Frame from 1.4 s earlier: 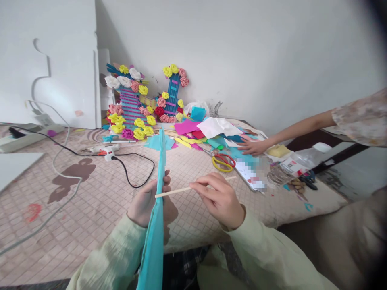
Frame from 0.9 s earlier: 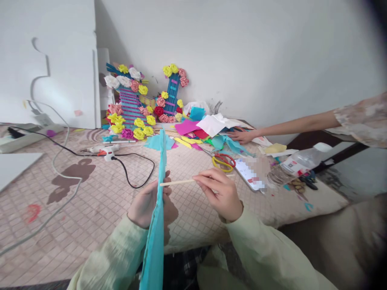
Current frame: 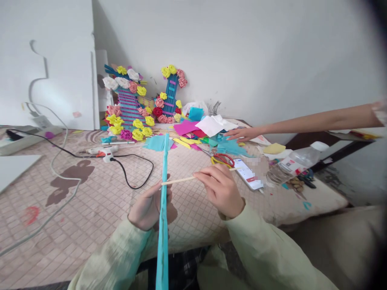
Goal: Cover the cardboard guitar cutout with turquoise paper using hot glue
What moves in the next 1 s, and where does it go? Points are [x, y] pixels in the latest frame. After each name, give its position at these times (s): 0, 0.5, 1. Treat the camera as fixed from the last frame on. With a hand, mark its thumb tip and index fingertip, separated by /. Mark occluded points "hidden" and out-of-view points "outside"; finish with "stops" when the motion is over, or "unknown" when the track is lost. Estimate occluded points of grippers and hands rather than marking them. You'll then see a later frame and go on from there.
thin wooden stick: [196, 177] [195, 175] [196, 169]

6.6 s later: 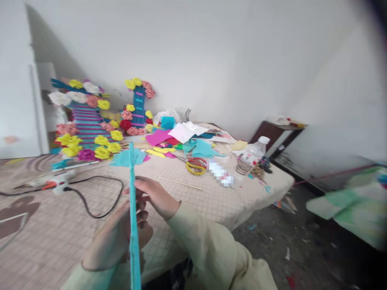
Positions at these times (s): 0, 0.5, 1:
turquoise paper-covered guitar cutout: [134, 234] [152, 222] [149, 234]
right hand: [135, 182]/[131, 193] [148, 171]/[144, 179] [158, 173]/[137, 179]

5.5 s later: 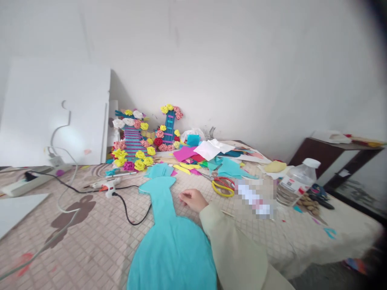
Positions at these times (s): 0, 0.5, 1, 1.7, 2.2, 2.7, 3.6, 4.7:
right hand: [179, 195]/[179, 200] [174, 205]/[174, 206] [173, 207]/[173, 207] [172, 209]/[176, 209] [172, 206]/[176, 206] [179, 205]/[180, 209] [177, 203]/[182, 210] [174, 205]/[181, 214]

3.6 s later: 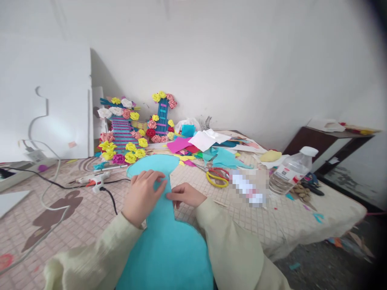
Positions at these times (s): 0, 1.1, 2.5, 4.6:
turquoise paper-covered guitar cutout: [161, 230] [161, 231] [160, 232] [159, 238]

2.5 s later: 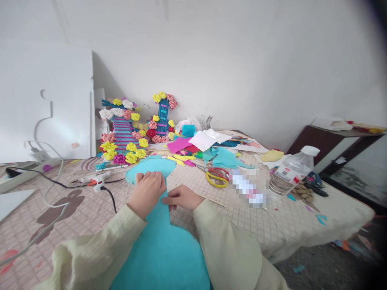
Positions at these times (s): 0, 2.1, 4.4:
turquoise paper-covered guitar cutout: [158, 231] [156, 238] [141, 246]
right hand: [161, 201]/[170, 208] [161, 203]/[168, 206] [173, 182]/[177, 167]

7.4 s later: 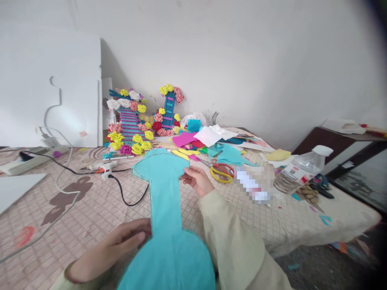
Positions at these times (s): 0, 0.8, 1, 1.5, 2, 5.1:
turquoise paper-covered guitar cutout: [167, 233] [171, 238] [172, 239] [172, 239] [154, 218] hidden
white and orange hot glue gun: [103, 168] [103, 168] [103, 168] [103, 168] hidden [224, 120]
left hand: [149, 232]/[159, 219] [153, 202]/[153, 206] [160, 206]/[155, 212] [156, 204]/[154, 209] [125, 189]/[125, 191] unknown
right hand: [184, 169]/[184, 171] [183, 170]/[184, 175] [184, 170]/[185, 175] [185, 168]/[184, 174] [179, 210]/[171, 196] [219, 130]/[216, 135]

